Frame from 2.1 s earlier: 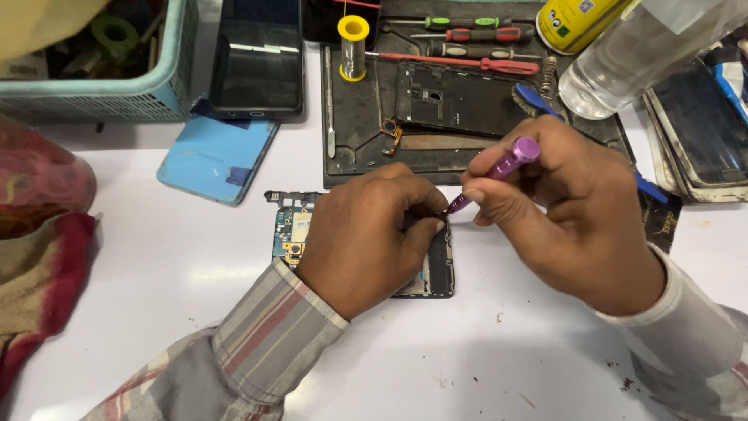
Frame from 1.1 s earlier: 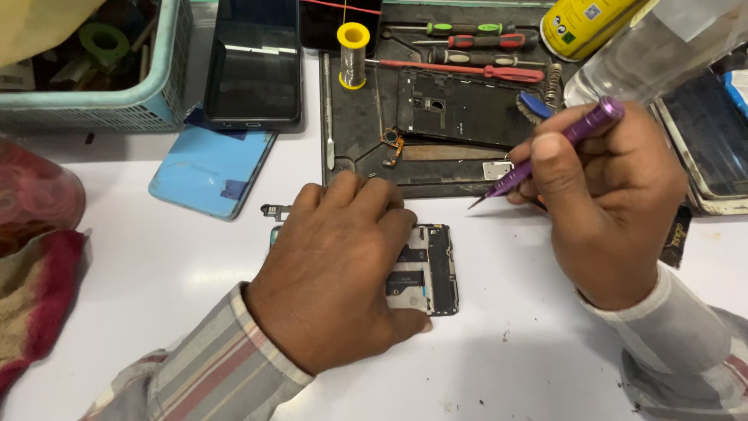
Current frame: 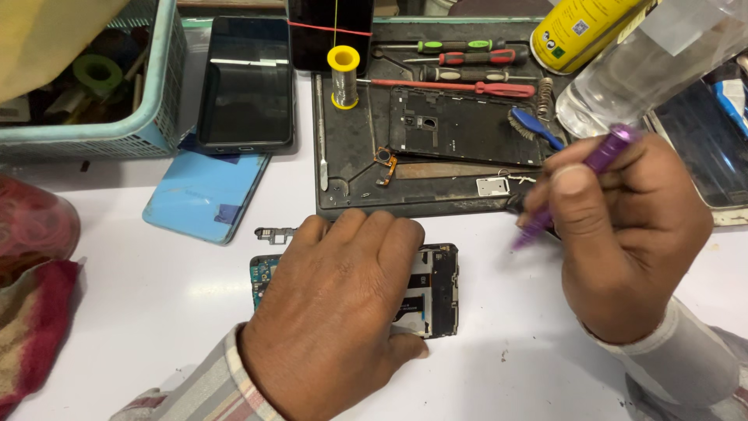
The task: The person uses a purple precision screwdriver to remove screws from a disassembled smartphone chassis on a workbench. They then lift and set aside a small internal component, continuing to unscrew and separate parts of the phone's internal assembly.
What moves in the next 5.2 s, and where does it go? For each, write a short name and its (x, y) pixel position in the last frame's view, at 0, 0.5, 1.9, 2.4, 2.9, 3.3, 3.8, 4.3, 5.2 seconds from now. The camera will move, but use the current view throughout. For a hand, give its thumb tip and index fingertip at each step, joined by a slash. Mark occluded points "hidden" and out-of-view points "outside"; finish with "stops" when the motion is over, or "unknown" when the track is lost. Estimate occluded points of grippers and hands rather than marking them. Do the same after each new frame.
purple precision screwdriver: (573, 191) (505, 248) (579, 192) (489, 227) (448, 261) (437, 270) (496, 242) (481, 262) (481, 262)
opened smartphone chassis: (355, 295) (374, 273) (433, 259) (405, 252) (402, 324) (398, 339) stops
thin black plastic phone bracket: (276, 234) (276, 234) (276, 234) (276, 234) (276, 234) (308, 232) (380, 224) (422, 240) (444, 270)
left hand: (421, 359)/(413, 249) (438, 319)/(407, 206) (410, 255)/(397, 258) (338, 181)/(330, 157) (327, 322)/(291, 311) (294, 236)/(297, 212) (351, 225)/(354, 214) (420, 271)/(416, 227) (428, 262)/(426, 272)
right hand: (563, 173)/(556, 169) (461, 283)/(464, 270) (520, 181)/(486, 175) (451, 238)/(424, 211) (419, 274)/(423, 257) (420, 277)/(418, 258) (464, 230)/(458, 196) (467, 234)/(449, 222) (460, 331)/(437, 198)

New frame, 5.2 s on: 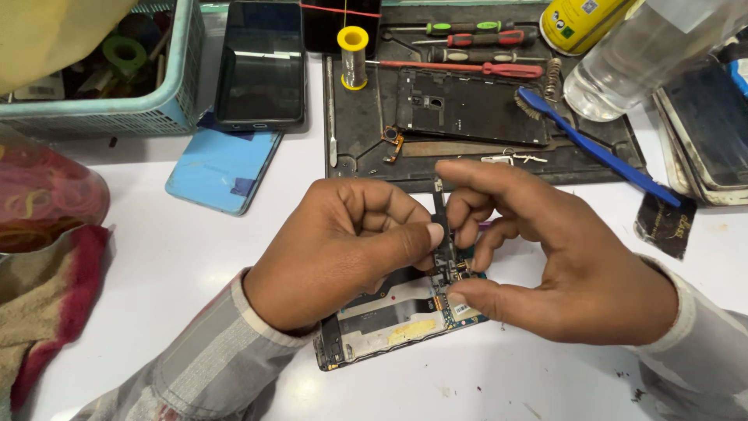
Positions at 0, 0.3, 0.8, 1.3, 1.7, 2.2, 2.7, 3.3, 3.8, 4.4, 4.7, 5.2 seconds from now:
opened smartphone chassis: (400, 306) (400, 306) (415, 301) (411, 299) (407, 290) (404, 295) (404, 295) (404, 295) (404, 295) (408, 299) stops
thin black plastic phone bracket: (443, 234) (467, 246) (487, 279) (482, 277) (517, 274) (525, 253) (528, 265) (476, 281) (470, 270) (507, 264) (484, 280) (480, 280)
left hand: (431, 234)/(430, 244) (452, 248)/(444, 254) (427, 277)/(429, 243) (444, 351)/(441, 234) (462, 303)/(475, 228) (481, 275)/(469, 280) (484, 287)/(482, 286) (470, 277)/(481, 245) (465, 279)/(451, 257) (454, 327)/(448, 230) (445, 352)/(447, 241) (446, 354)/(444, 242)
right hand: (461, 299)/(440, 171) (495, 314)/(466, 193) (514, 342)/(475, 239) (509, 339)/(465, 235) (563, 309)/(475, 232) (588, 220)/(479, 267) (596, 228)/(478, 278) (482, 343)/(477, 215) (479, 345)/(476, 206) (537, 326)/(494, 213) (514, 340)/(463, 233) (506, 336)/(462, 231)

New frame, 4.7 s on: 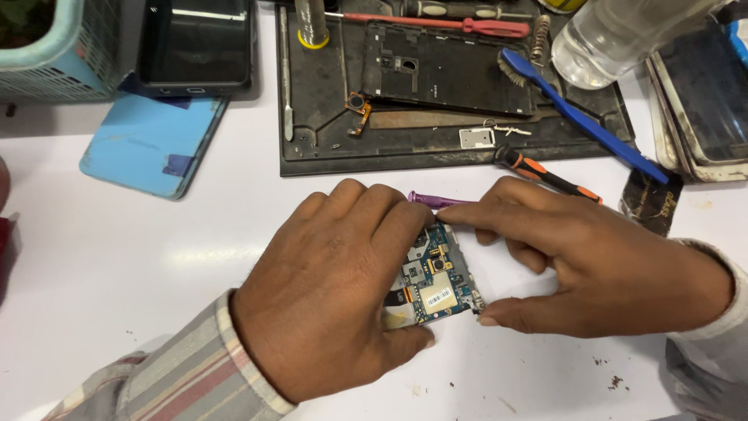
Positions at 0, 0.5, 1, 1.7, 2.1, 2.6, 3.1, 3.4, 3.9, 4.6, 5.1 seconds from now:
opened smartphone chassis: (379, 295) (378, 292) (378, 292) (376, 290) (374, 291) (373, 291) (377, 269) (436, 247) (451, 246) (454, 245) (465, 251)
thin black plastic phone bracket: (460, 264) (456, 264) (457, 264) (460, 260) (456, 261) (455, 262) (452, 222) (487, 209) (463, 239) (469, 261) (462, 257)
left hand: (418, 344)/(420, 225) (419, 347)/(417, 226) (419, 348)/(416, 231) (423, 345)/(446, 265) (419, 340)/(444, 268) (414, 339)/(441, 270) (417, 303)/(420, 188) (510, 296)/(449, 131) (462, 281)/(450, 220) (479, 298)/(445, 258) (471, 292)/(438, 233)
right hand: (491, 328)/(439, 214) (483, 323)/(438, 211) (485, 323)/(433, 209) (482, 326)/(428, 204) (478, 317)/(434, 214) (475, 327)/(426, 213) (483, 275)/(462, 217) (504, 261)/(507, 231) (481, 257)/(514, 193) (492, 309)/(496, 236) (493, 284)/(511, 232)

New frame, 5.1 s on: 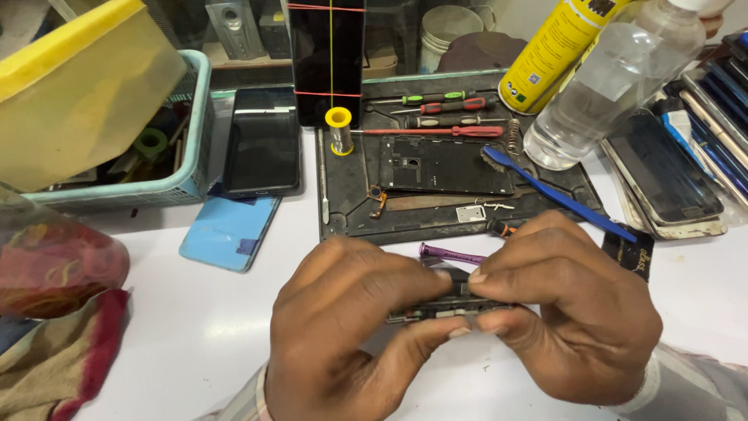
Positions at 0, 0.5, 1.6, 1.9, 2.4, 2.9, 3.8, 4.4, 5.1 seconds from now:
purple precision screwdriver: (460, 256) (460, 256) (460, 256) (460, 256) hidden hidden (448, 257) (504, 188) (502, 187)
opened smartphone chassis: (449, 298) (455, 289) (449, 282) (448, 290) (397, 304) (393, 345) (354, 371) (348, 374) (362, 366)
thin black plastic phone bracket: (453, 305) (460, 294) (449, 290) (455, 301) (393, 257) (412, 260) (416, 322) (415, 324) (428, 306)
left hand: (460, 330)/(433, 288) (452, 316)/(424, 292) (444, 321)/(421, 281) (455, 319)/(437, 286) (394, 267)/(386, 242) (391, 254)/(391, 223) (418, 327)/(400, 253) (382, 271)/(368, 254) (416, 306)/(382, 278)
right hand: (479, 325)/(491, 286) (490, 309)/(505, 271) (494, 301)/(500, 273) (481, 314)/(493, 282) (469, 325)/(467, 254) (480, 328)/(462, 278) (459, 253)/(456, 240) (511, 197)/(519, 190) (496, 193)/(512, 179)

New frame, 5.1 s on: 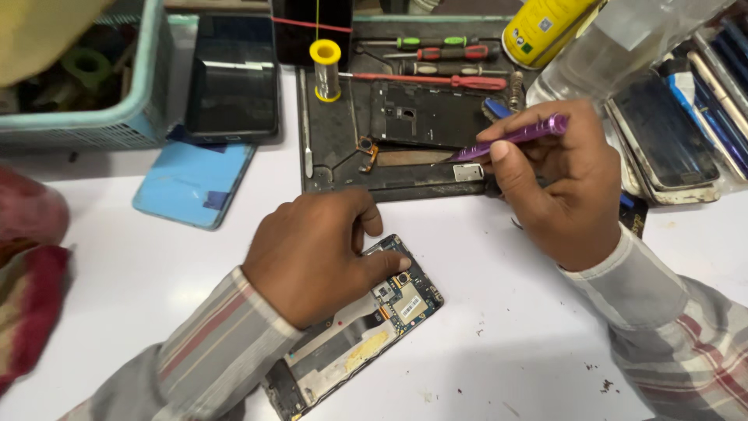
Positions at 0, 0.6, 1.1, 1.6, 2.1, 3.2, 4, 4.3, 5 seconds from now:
purple precision screwdriver: (508, 140) (513, 147) (510, 146) (504, 148) (512, 145) (518, 165) (516, 174) (500, 181) (501, 179)
opened smartphone chassis: (348, 332) (342, 326) (342, 326) (342, 326) (342, 326) (342, 326) (333, 314) stops
thin black plastic phone bracket: (421, 269) (420, 269) (420, 269) (420, 269) (420, 269) (420, 269) (398, 251) stops
left hand: (407, 270)/(369, 239) (329, 208)/(313, 199) (342, 250)/(324, 251) (342, 250)/(322, 256) (342, 249)/(322, 256) (361, 247)/(337, 252) (394, 307)/(360, 226) (404, 266)/(356, 227) (404, 268)/(356, 234)
right hand: (501, 148)/(519, 133) (508, 154)/(529, 137) (501, 156)/(518, 135) (497, 157)/(511, 137) (505, 155)/(524, 136) (525, 165)/(544, 145) (516, 179)/(534, 155) (499, 184)/(512, 159) (500, 183)/(516, 158)

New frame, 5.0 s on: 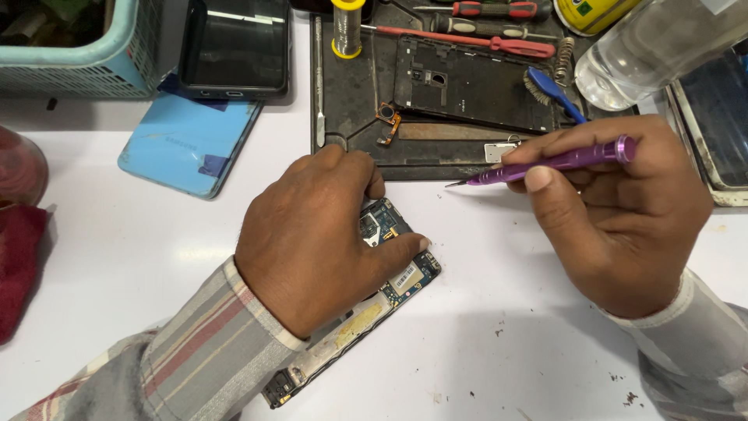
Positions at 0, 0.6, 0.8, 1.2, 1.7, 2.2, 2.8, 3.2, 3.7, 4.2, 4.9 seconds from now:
purple precision screwdriver: (545, 165) (490, 194) (466, 193) (482, 187) (478, 261) (487, 260) (488, 254) (487, 254) (567, 208) (591, 170) (536, 234)
thin black plastic phone bracket: (411, 230) (412, 227) (412, 224) (413, 224) (417, 225) (420, 221) (422, 219) (423, 219) (420, 222) (414, 225) (414, 225)
left hand: (417, 255)/(367, 213) (410, 247)/(369, 203) (405, 241)/(369, 199) (421, 250)/(370, 205) (421, 244)/(370, 200) (424, 243)/(376, 192) (423, 242)/(377, 197) (426, 241)/(377, 196) (423, 239)/(375, 188) (417, 252)/(369, 209) (420, 250)/(371, 205)
right hand: (541, 170)/(566, 141) (487, 214)/(479, 187) (454, 208)/(448, 189) (476, 199)/(479, 192) (474, 278)/(464, 263) (471, 275)/(461, 258) (473, 266)/(467, 257) (469, 266)/(467, 258) (513, 218)/(497, 216) (547, 187)/(546, 159) (467, 271)/(484, 235)

